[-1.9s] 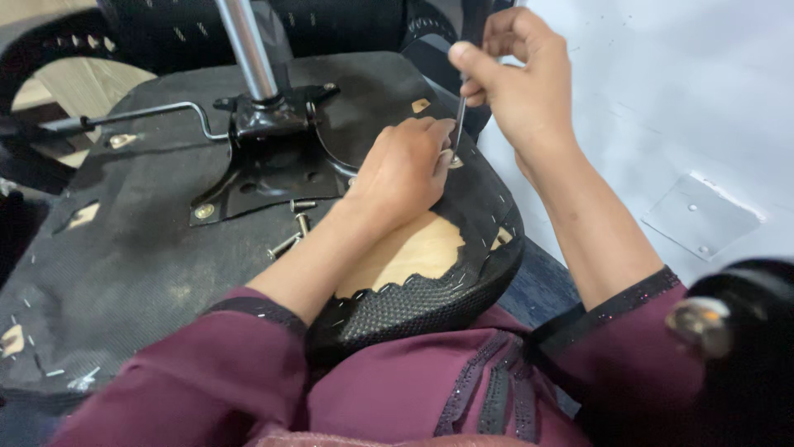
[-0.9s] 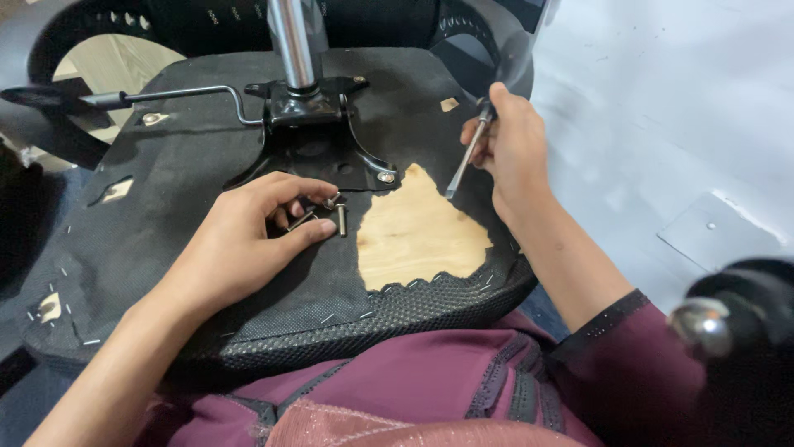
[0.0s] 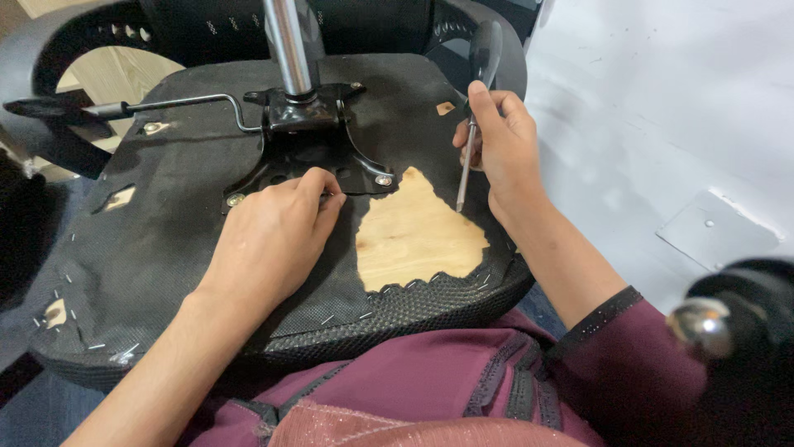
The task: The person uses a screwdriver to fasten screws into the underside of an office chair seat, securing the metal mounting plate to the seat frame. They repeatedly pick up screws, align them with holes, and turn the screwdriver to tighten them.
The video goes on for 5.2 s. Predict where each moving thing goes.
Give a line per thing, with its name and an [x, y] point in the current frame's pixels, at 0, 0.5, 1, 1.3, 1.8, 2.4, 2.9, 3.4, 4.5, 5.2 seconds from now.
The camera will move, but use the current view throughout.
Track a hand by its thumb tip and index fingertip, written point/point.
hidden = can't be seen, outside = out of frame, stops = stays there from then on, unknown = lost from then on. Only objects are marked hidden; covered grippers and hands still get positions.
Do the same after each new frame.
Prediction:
black-handled screwdriver: [476, 112] [495, 109] [553, 64] [550, 72] [542, 76] [551, 75] [551, 74] [545, 98] [553, 92] [553, 106]
silver screw: hidden hidden [502, 184] [521, 193] [546, 244] [526, 227] [535, 237] [531, 235] [532, 229] [535, 238]
left hand: [339, 201]/[323, 196] [360, 197]/[359, 188] [491, 178]/[523, 177] [512, 177]/[517, 173] [525, 218]/[527, 206] [527, 228]/[546, 193] [532, 240]/[563, 201] [510, 237]/[515, 205] [528, 228]/[519, 201] [527, 242]/[520, 217]
right hand: [479, 86]/[474, 112] [498, 83]/[483, 100] [569, 26]/[542, 46] [562, 38]/[540, 54] [548, 40]/[537, 49] [558, 36]/[551, 42] [558, 29]/[549, 34] [562, 66]/[536, 66] [579, 56]/[546, 56] [581, 77]/[543, 72]

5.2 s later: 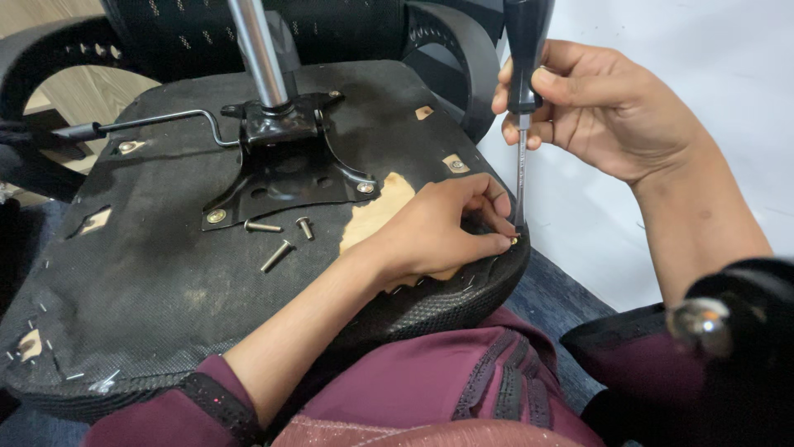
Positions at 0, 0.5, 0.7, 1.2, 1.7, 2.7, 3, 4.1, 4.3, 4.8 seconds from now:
black-handled screwdriver: [524, 109] [521, 111] [520, 114] [524, 112] [529, 117] [534, 129] [533, 127] [511, 138] [509, 133] [525, 123]
left hand: [507, 243]/[499, 219] [509, 241]/[510, 195] [508, 242]/[510, 196] [506, 244]/[506, 195] [509, 246]/[511, 194] [505, 246]/[512, 201] [507, 230]/[524, 218] [521, 232]/[515, 225] [516, 230]/[521, 231] [510, 221]/[514, 218]
right hand: [547, 80]/[512, 77] [539, 83]/[509, 81] [537, 88]/[505, 85] [538, 88]/[512, 72] [540, 96]/[517, 71] [547, 120]/[523, 89] [529, 132]/[524, 99] [510, 135]/[482, 91] [506, 131]/[488, 115] [509, 114]/[513, 103]

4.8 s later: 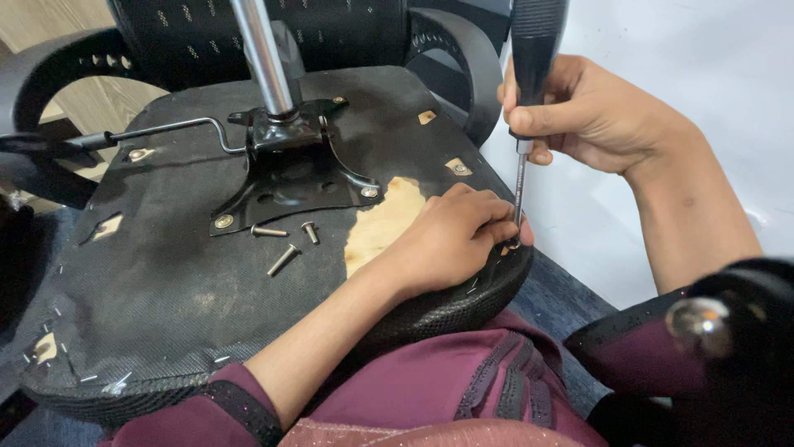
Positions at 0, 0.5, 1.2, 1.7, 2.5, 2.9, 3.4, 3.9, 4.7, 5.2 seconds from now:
left hand: [513, 225]/[517, 222] [510, 218]/[519, 224] [512, 220]/[517, 224] [515, 215]/[524, 210] [503, 237]/[523, 210] [499, 232]/[525, 204] [527, 228]/[512, 217] [517, 214]/[514, 214] [504, 213]/[519, 198] [531, 207]/[522, 208]
right hand: [510, 121]/[514, 110] [505, 110]/[497, 107] [539, 109]/[509, 100] [536, 103]/[518, 96] [541, 97]/[524, 95] [545, 103]/[529, 98] [528, 138]/[521, 118] [526, 130]/[502, 115] [522, 139]/[507, 121] [526, 137]/[533, 122]

